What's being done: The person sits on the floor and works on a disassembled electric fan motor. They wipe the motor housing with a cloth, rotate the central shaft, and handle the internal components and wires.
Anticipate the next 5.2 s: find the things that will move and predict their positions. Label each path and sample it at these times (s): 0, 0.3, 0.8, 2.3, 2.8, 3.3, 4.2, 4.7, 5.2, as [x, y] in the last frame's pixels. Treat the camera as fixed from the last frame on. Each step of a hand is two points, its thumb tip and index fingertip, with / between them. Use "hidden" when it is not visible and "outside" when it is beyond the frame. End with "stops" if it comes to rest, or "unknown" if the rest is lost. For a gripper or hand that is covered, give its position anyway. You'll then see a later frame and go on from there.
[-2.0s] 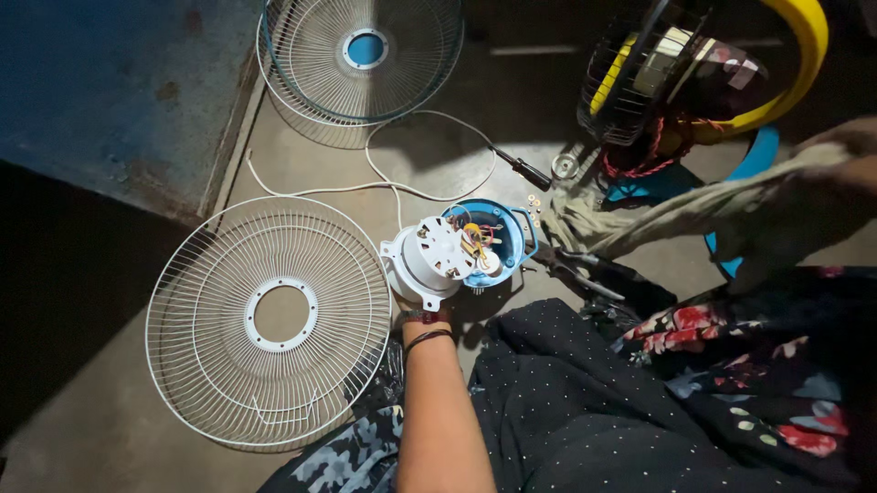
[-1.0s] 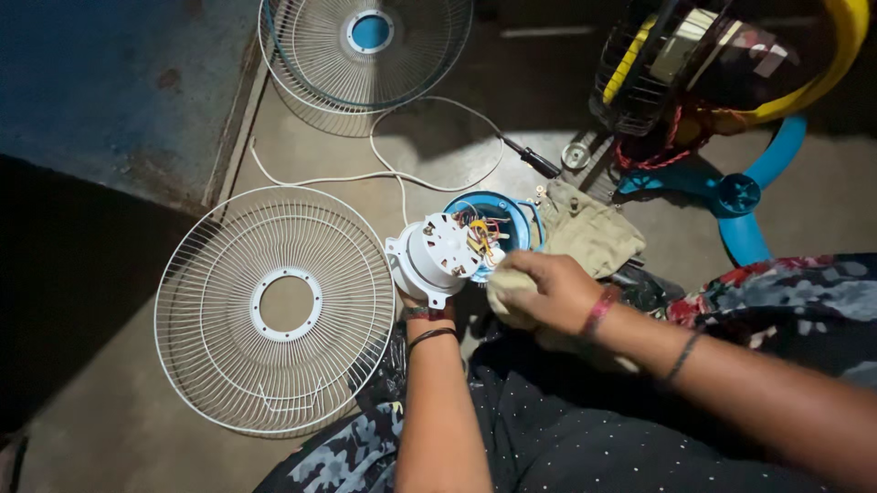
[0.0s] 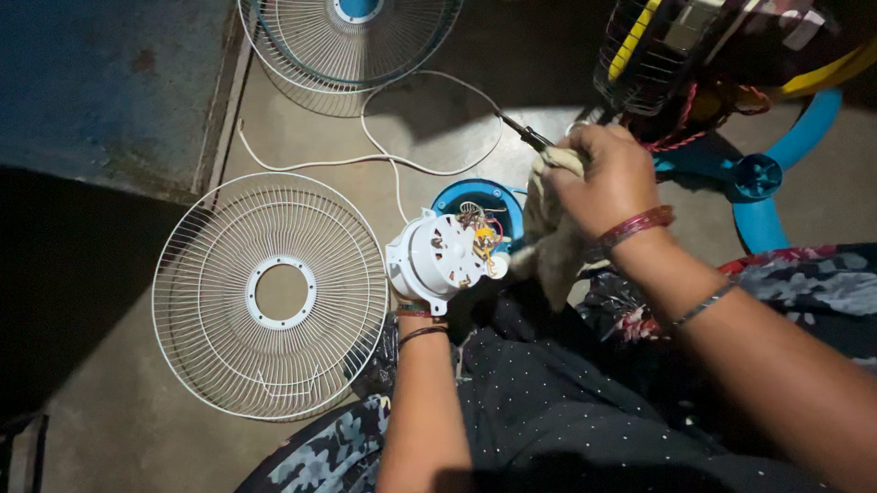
white fan motor with wires and capacitor: [436, 257] [438, 259] [447, 265] hidden hidden [416, 253] [402, 253] [409, 254] [402, 262]
beige cloth rag: [555, 226] [586, 217] [594, 220] [610, 210] stops
right hand: [551, 174]/[556, 154] [476, 246]/[468, 229] [479, 232]/[478, 210] [482, 299]/[490, 252] [493, 233]/[490, 233] [497, 236]/[492, 223] [459, 313]/[459, 262] [474, 282]/[474, 251] [484, 261]/[487, 234]

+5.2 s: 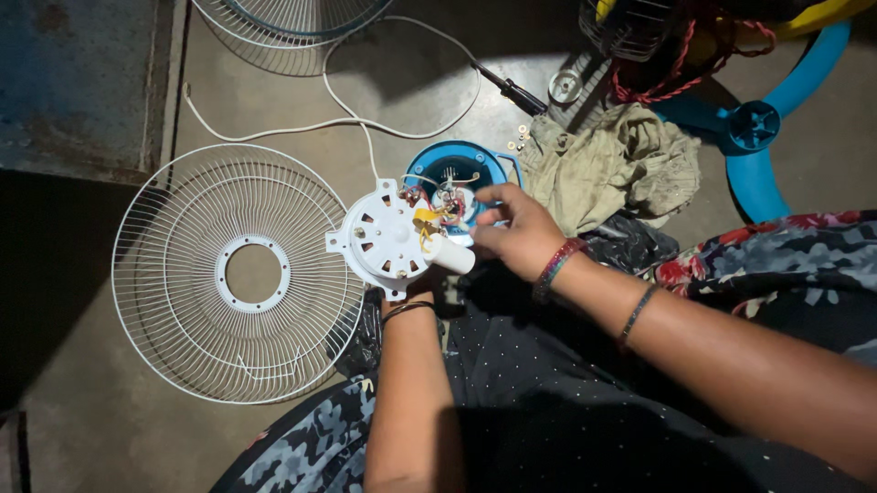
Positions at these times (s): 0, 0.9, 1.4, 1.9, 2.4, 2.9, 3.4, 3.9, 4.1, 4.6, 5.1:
white fan motor with wires and capacitor: [386, 238] [385, 252] [365, 258] [362, 258] [362, 258] [388, 254] [406, 248] [400, 235] [413, 223] [421, 208] [453, 186]
blue plastic motor cover with handle: [458, 185] [466, 193] [458, 209] [461, 203] [457, 203] [448, 179] stops
left hand: [407, 204]/[421, 193] [413, 213]/[426, 202] [388, 219]/[400, 208] [384, 220]/[396, 209] [390, 218]/[401, 209] [401, 218]/[412, 210] [407, 217]/[418, 210] [382, 190]/[398, 190] [392, 187]/[409, 191] [432, 146]/[447, 155] [436, 131]/[447, 144]
right hand: [474, 232]/[476, 203] [477, 233]/[461, 198] [485, 235]/[466, 211] [496, 255]/[461, 214] [496, 253]/[471, 224] [446, 238]/[438, 222] [450, 217]/[446, 213] [457, 199]/[461, 200] [476, 188]/[474, 193] [487, 192]/[481, 201] [514, 201]/[507, 203]

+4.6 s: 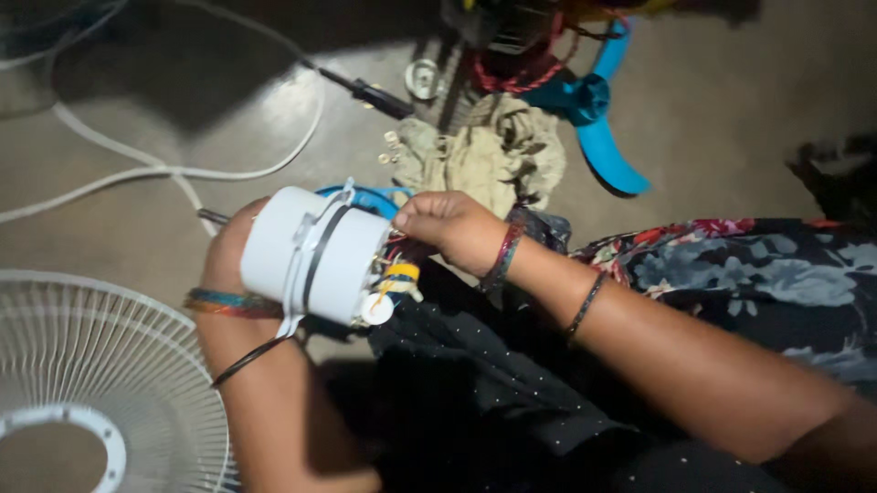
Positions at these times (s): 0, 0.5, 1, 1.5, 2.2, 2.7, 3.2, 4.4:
white fan motor with wires and capacitor: [315, 256] [351, 221] [340, 233] [347, 242] [361, 244] [360, 245] [376, 250] [289, 219]
left hand: [311, 175]/[331, 182] [312, 156]/[330, 171] [306, 160]/[322, 170] [320, 173]/[336, 175] [330, 178]/[348, 180] [325, 183]/[340, 182] [330, 184]/[350, 193] [226, 216]/[247, 190]
right hand: [400, 223]/[393, 234] [434, 228]/[424, 229] [447, 220]/[434, 231] [440, 233]/[428, 240] [448, 230]/[436, 244] [450, 241]/[441, 249] [440, 236]/[438, 247] [370, 204]/[355, 179]

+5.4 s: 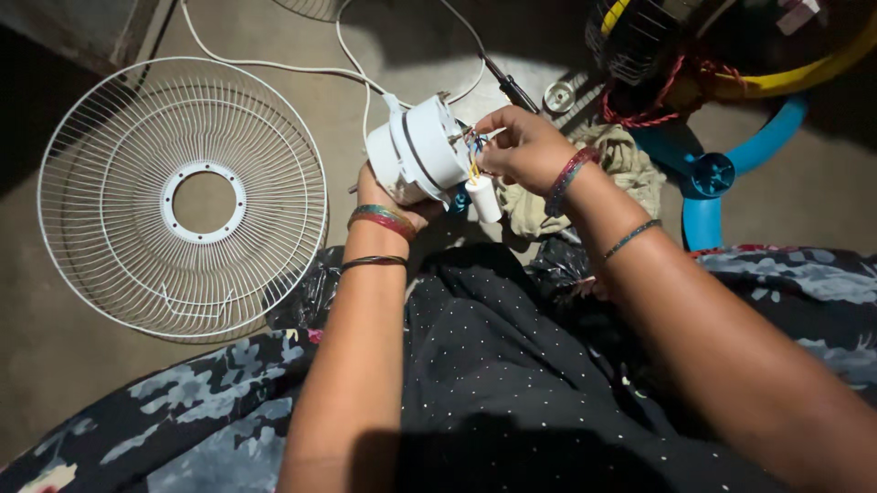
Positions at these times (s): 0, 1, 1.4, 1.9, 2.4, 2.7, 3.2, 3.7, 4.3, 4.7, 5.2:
white fan motor with wires and capacitor: [419, 151] [429, 160] [421, 158] [393, 149] [394, 143] [395, 144] [412, 135] [415, 133] [427, 134] [430, 138] [416, 132]
beige cloth rag: [600, 175] [600, 175] [600, 175] [570, 180] [537, 210] [465, 253] [427, 224] [424, 229] [428, 217] [427, 224] [421, 237]
left hand: [391, 133]/[421, 130] [377, 156]/[398, 140] [375, 159]/[394, 144] [361, 147]/[384, 131] [362, 137]/[387, 127] [356, 138]/[381, 126] [374, 129]/[398, 117] [370, 127]/[393, 115] [369, 128]/[395, 117] [375, 128]/[398, 119] [376, 130]/[396, 120]
right hand: [479, 159]/[478, 134] [484, 165]/[468, 163] [507, 156]/[505, 138] [532, 216]/[542, 209] [578, 252]/[593, 234] [503, 228]/[510, 219] [435, 197]/[428, 178] [438, 179]/[427, 159] [439, 169]/[437, 154] [449, 171]/[449, 163] [427, 189]/[420, 172]

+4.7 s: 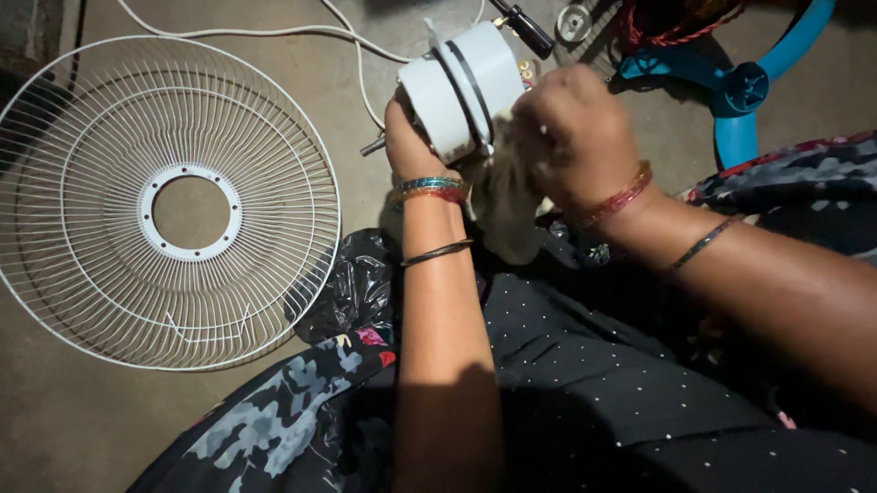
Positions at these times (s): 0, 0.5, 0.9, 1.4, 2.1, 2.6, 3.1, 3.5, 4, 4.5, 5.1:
white fan motor with wires and capacitor: [460, 90] [443, 86] [426, 85] [434, 88] [442, 104] [448, 109] [435, 111] [444, 112] [497, 106] [559, 106] [515, 139]
beige cloth rag: [504, 189] [502, 206] [497, 199] [503, 193] [502, 210] [511, 172] [496, 217] [531, 173] [538, 203] [566, 233] [580, 238]
left hand: [396, 89]/[418, 75] [397, 92]/[417, 76] [387, 99]/[412, 75] [389, 98]/[416, 67] [379, 104]/[409, 71] [385, 98]/[427, 71] [366, 105]/[399, 78] [372, 100]/[402, 83] [471, 78]/[454, 60] [592, 146]/[528, 42] [523, 102]/[452, 106]
right hand: [520, 120]/[524, 110] [494, 148]/[487, 128] [508, 170]/[495, 125] [509, 159]/[504, 129] [496, 186]/[482, 157] [520, 121]/[530, 76] [515, 208]/[503, 178] [571, 102]/[564, 85] [538, 102]/[500, 95] [629, 54]/[547, 70] [571, 105]/[505, 114]

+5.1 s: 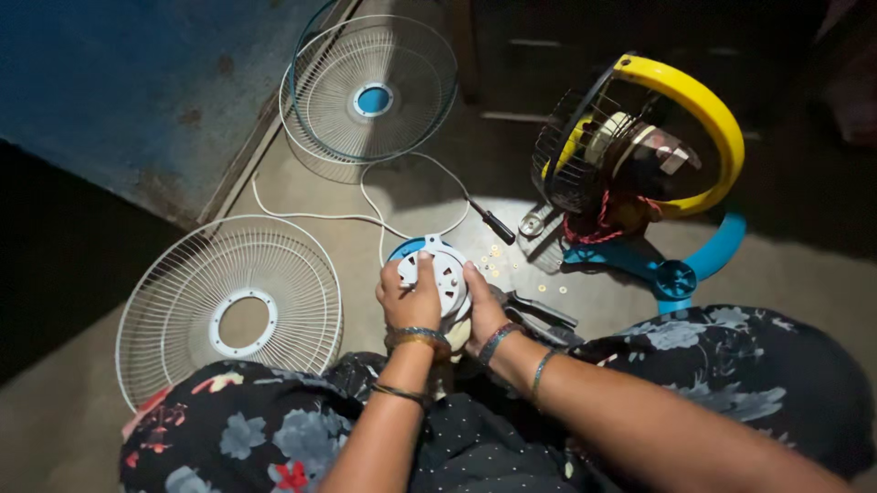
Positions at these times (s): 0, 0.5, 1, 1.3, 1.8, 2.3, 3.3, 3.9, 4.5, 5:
white fan motor with wires and capacitor: [434, 278] [423, 269] [420, 267] [419, 268] [410, 281] [413, 277] [401, 272] [401, 277] [404, 277] [406, 282]
beige cloth rag: [455, 340] [441, 343] [465, 342] [479, 295] [447, 307] [450, 311] [442, 299] [450, 312] [452, 316] [468, 325]
left hand: [432, 257]/[400, 256] [389, 252]/[392, 258] [387, 249]/[385, 247] [382, 256]/[381, 252] [376, 266]/[377, 262] [365, 275]/[372, 268] [360, 268]/[375, 256] [363, 268]/[379, 258] [369, 270]/[385, 260] [371, 272]/[388, 261]
right hand: [467, 262]/[435, 264] [439, 268]/[424, 281] [478, 325]/[499, 321] [473, 244]/[475, 244] [438, 267]/[441, 258] [444, 258]/[437, 249] [447, 277]/[439, 265] [466, 289]/[464, 278] [461, 292]/[450, 283] [499, 299]/[501, 294]

